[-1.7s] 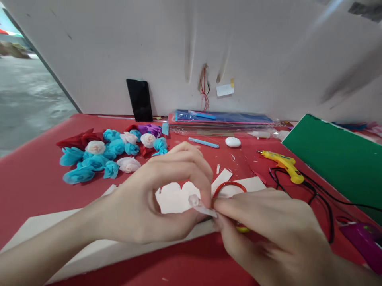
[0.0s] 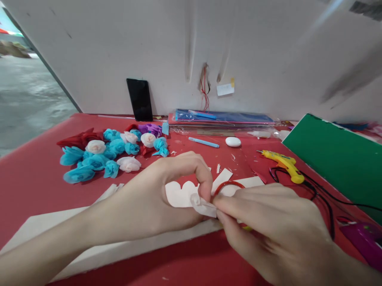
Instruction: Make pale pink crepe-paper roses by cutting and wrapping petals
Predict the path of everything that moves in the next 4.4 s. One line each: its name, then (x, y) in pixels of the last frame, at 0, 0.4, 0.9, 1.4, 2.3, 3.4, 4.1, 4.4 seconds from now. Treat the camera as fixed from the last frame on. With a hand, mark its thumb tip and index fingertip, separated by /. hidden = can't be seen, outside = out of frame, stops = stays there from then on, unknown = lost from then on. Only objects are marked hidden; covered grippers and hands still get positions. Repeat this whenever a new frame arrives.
pale pink crepe-paper rosebud: (201, 205) (203, 212) (201, 218) (200, 226) (201, 212) (204, 183) (206, 176) (202, 176)
left hand: (212, 206)/(203, 206) (203, 210)/(204, 216) (185, 214)/(203, 227) (185, 214)/(204, 239) (212, 219)/(212, 205) (212, 188)/(215, 182) (211, 180)/(208, 173) (211, 179)/(205, 176)
right hand: (227, 206)/(218, 228) (226, 209)/(215, 231) (222, 222)/(234, 262) (214, 227)/(222, 250) (208, 226)/(212, 244) (216, 197)/(214, 218) (207, 185)/(209, 205) (204, 191)/(208, 207)

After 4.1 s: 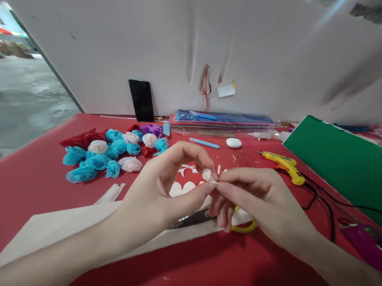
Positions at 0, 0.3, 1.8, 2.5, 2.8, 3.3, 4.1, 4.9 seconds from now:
pale pink crepe-paper rosebud: (208, 176) (204, 176) (212, 186) (217, 201) (219, 207) (218, 218) (212, 229) (217, 199)
left hand: (213, 180)/(210, 173) (213, 179)/(207, 176) (214, 184)/(222, 178) (222, 185)/(225, 207) (223, 188)/(221, 213) (207, 206)/(225, 225) (204, 218)/(212, 233) (219, 198)/(230, 191)
right hand: (209, 184)/(211, 205) (206, 191)/(210, 207) (215, 192)/(221, 211) (220, 207)/(223, 226) (225, 211)/(227, 230) (227, 218)/(230, 237) (219, 227)/(226, 244) (222, 207)/(230, 226)

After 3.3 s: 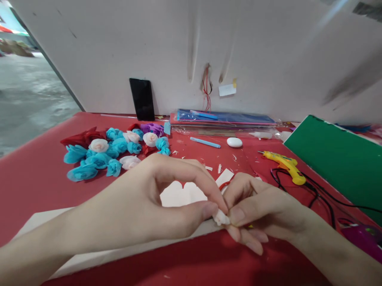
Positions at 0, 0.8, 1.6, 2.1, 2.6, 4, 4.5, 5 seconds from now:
pale pink crepe-paper rosebud: (221, 218) (215, 228) (219, 199) (214, 220) (209, 212) (223, 193) (224, 197) (226, 201)
left hand: (209, 205)/(228, 225) (206, 217)/(214, 232) (222, 198)/(233, 191) (213, 215)/(220, 226) (204, 211)/(210, 221) (214, 182)/(212, 189) (216, 195)/(213, 205) (212, 190)/(216, 211)
right hand: (229, 217)/(233, 237) (221, 226)/(228, 244) (224, 207)/(232, 226) (222, 226)/(231, 246) (213, 207)/(216, 235) (210, 202)/(221, 233) (213, 204)/(235, 263) (227, 202)/(231, 248)

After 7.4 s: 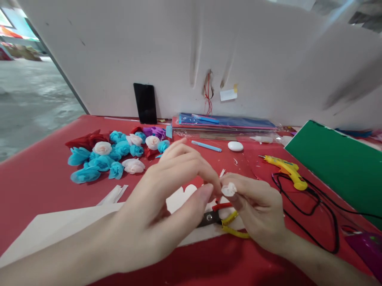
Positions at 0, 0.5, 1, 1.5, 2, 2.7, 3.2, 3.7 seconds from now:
pale pink crepe-paper rosebud: (229, 190) (221, 190) (220, 191) (221, 194) (222, 189) (224, 185) (225, 189) (224, 191)
left hand: (202, 184)/(217, 202) (211, 183)/(216, 199) (209, 187)/(216, 204) (212, 189)/(213, 207) (219, 190)/(219, 204) (224, 187)/(220, 194) (220, 189)/(217, 198) (221, 189)/(213, 200)
right hand: (218, 191)/(213, 208) (218, 190)/(215, 211) (218, 192)/(209, 211) (217, 193)/(206, 210) (218, 190)/(208, 206) (222, 190)/(222, 215) (224, 194)/(229, 214) (225, 197)/(224, 217)

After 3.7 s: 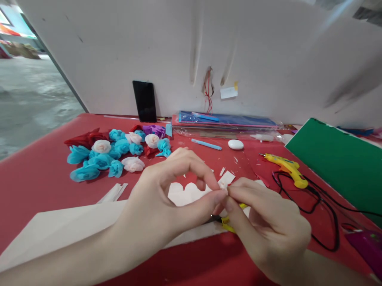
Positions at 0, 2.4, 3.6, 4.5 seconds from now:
pale pink crepe-paper rosebud: (224, 189) (218, 194) (227, 211) (230, 232)
right hand: (225, 195)/(224, 215) (210, 202)/(214, 243) (230, 203)/(212, 216) (225, 214)/(216, 231)

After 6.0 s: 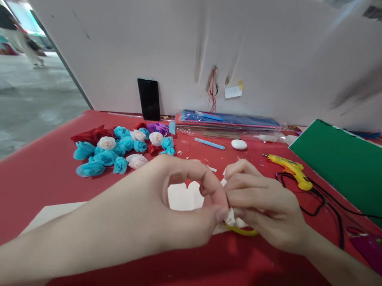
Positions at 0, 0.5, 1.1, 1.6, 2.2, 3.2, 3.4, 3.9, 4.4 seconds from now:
pale pink crepe-paper rosebud: (230, 217) (231, 222) (242, 200) (237, 186) (236, 190) (232, 186) stops
right hand: (230, 208)/(221, 219) (239, 200)/(224, 218) (236, 199)/(233, 226) (229, 186)/(225, 221) (230, 191)/(229, 220) (221, 190)/(224, 222) (223, 189)/(226, 225) (225, 189)/(224, 225) (225, 191)/(227, 227)

